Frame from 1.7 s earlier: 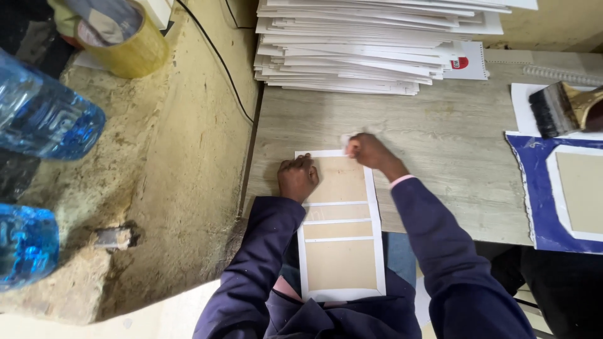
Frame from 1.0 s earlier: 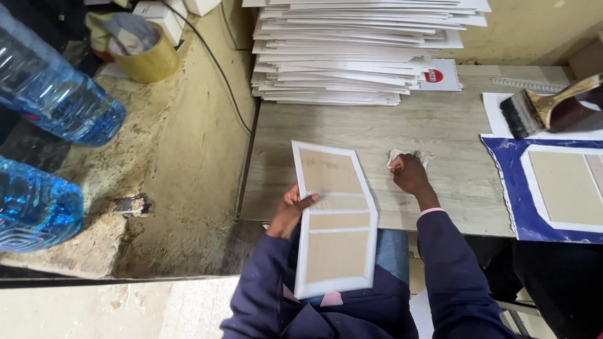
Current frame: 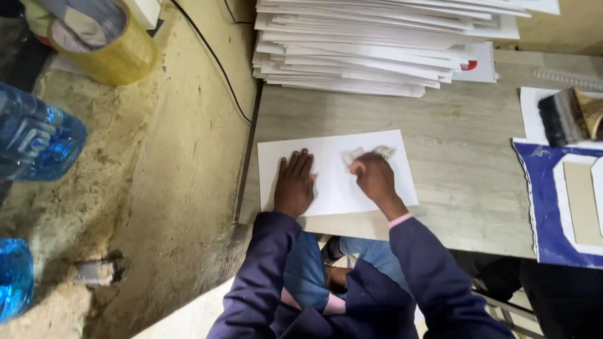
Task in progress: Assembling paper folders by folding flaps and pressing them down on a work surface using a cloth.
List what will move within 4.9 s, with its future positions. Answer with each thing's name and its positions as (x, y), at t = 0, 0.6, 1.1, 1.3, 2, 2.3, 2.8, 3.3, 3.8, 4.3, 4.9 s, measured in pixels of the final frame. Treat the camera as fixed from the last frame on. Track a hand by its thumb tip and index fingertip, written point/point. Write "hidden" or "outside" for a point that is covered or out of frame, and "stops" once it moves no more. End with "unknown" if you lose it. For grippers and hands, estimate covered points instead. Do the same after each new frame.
small crumpled white cloth: (366, 155) (353, 174) (330, 194) (331, 171) (398, 141) (401, 132) (402, 154) (405, 186) (420, 190) (429, 210) (391, 224)
left hand: (314, 174)/(311, 156) (310, 170)/(312, 154) (301, 166)/(303, 149) (303, 168)/(305, 150) (302, 168)/(303, 152) (303, 169)/(305, 151) (302, 168)/(304, 151) (343, 177)/(338, 158) stops
right hand: (356, 170)/(352, 171) (339, 190)/(341, 191) (325, 205)/(324, 208) (326, 188)/(323, 188) (399, 145)/(397, 145) (395, 136)/(390, 136) (401, 160)/(402, 159) (401, 190)/(401, 190) (416, 194)/(416, 195) (449, 210)/(454, 192) (407, 210)/(405, 207)

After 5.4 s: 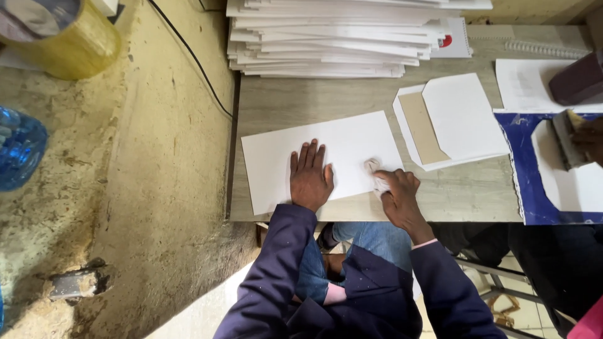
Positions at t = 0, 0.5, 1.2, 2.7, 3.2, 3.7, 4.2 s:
white-covered cardboard folder: (322, 162) (322, 165) (323, 166) (336, 209) (426, 13) hidden hidden
small crumpled white cloth: (378, 176) (378, 177) (376, 174) (233, 209) (269, 179) (269, 191) (259, 166)
left hand: (330, 166)/(323, 148) (330, 167)/(322, 148) (333, 169)/(330, 153) (234, 204)/(229, 194) (268, 193)/(260, 177) (266, 202)/(265, 185) (252, 159)/(260, 154)
right hand: (384, 195)/(379, 180) (380, 176)/(379, 174) (375, 176)/(374, 180) (331, 247)/(311, 228) outside/(530, 28) (466, 67)/(475, 58) (456, 127)/(475, 118)

